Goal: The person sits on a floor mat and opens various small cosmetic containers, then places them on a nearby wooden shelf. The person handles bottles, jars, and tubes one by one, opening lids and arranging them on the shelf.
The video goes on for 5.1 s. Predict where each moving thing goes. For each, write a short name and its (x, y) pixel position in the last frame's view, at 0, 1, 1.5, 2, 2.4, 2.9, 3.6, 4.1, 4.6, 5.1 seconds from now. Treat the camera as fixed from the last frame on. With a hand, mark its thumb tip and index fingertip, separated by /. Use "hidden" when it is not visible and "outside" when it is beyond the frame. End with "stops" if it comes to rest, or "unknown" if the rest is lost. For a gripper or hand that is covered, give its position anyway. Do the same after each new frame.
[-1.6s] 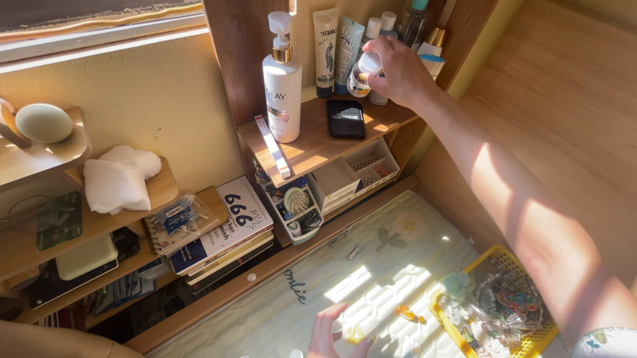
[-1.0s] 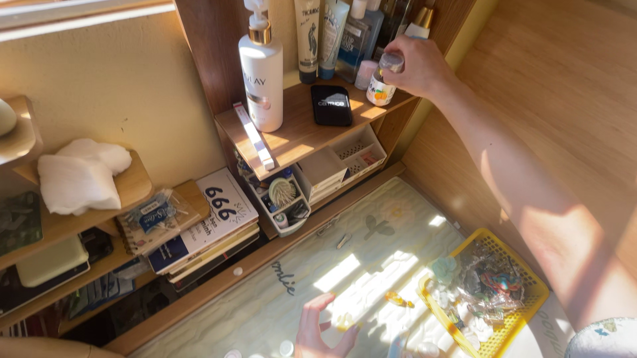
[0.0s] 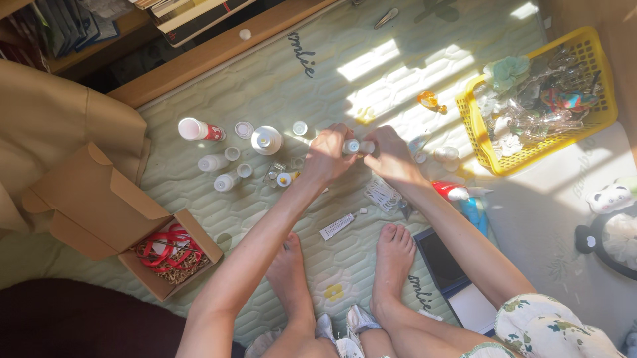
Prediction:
small pale blue bottle: (351, 147) (396, 153) (397, 151) (419, 93) outside outside hidden hidden hidden hidden
small translucent cap: (367, 147) (413, 151) (416, 149) (451, 79) hidden hidden hidden hidden hidden hidden
white bottle cap: (300, 128) (300, 128) (300, 128) (300, 128) hidden hidden (317, 59) (327, 106) (329, 152) (300, 175)
slim red and white bottle: (201, 130) (201, 130) (201, 130) (201, 130) (201, 130) (201, 130) (201, 130) (201, 130) (201, 130) (162, 174)
left hand: (358, 155)/(352, 137) (401, 167)/(405, 141) (398, 162)/(403, 138) (410, 137)/(401, 93) (309, 137)/(304, 129) (287, 145)/(290, 138) (324, 79)/(308, 67) (322, 98)/(305, 82) (257, 158)/(234, 128) (127, 152)/(95, 168)
right hand: (364, 154)/(365, 136) (414, 149)/(428, 145) (419, 153)/(419, 143) (444, 89)/(450, 69) outside outside outside (336, 116)/(323, 95) (343, 140)/(334, 119) (323, 157)/(318, 134)

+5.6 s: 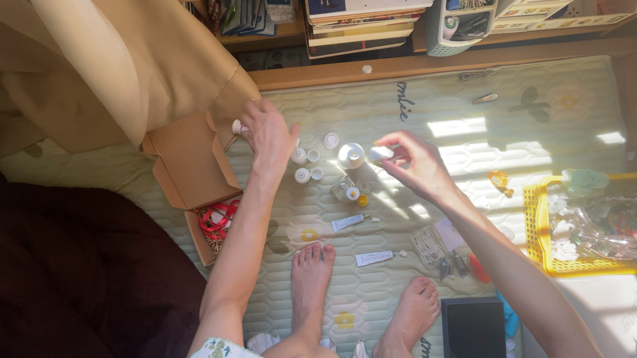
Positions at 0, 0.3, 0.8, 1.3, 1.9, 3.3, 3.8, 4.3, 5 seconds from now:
white and lilac bottle: (351, 156) (349, 158) (374, 147) (409, 148) (449, 155) outside outside hidden hidden
white bottle cap: (381, 154) (383, 148) (386, 139) (435, 141) (488, 146) outside outside hidden hidden
slim red and white bottle: (242, 128) (263, 135) (263, 135) (263, 135) (263, 135) (263, 135) (263, 135) (263, 135) (258, 132)
left hand: (297, 137)/(272, 111) (356, 179)/(354, 143) (378, 160)/(383, 130) (416, 167)/(424, 132) (450, 175)/(466, 141) (479, 165)/(475, 120) (441, 173)/(435, 143) (301, 111)/(294, 102) (260, 117)/(251, 123)
right hand: (382, 164)/(382, 145) (362, 160)/(352, 149) (374, 143)/(399, 135) (418, 143)/(439, 139) (480, 169)/(487, 144) outside outside unknown

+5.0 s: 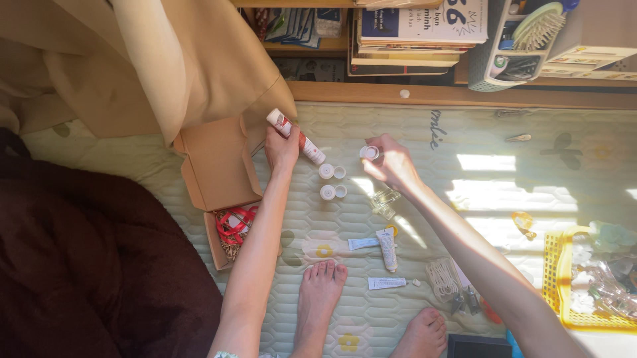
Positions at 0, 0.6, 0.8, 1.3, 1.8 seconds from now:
slim red and white bottle: (296, 136) (464, 174) (487, 189) (548, 251) (597, 213)
round clear-rimmed white cap: (369, 153) (493, 171) (514, 186) (568, 198) (630, 212)
left hand: (299, 121)/(288, 125) (458, 187)/(475, 157) (482, 208)/(492, 179) (559, 276)/(553, 240) (590, 238)/(586, 189)
right hand: (368, 161)/(372, 145) (510, 179)/(501, 144) (527, 213)/(526, 152) (569, 212)/(530, 206) (610, 220)/(613, 207)

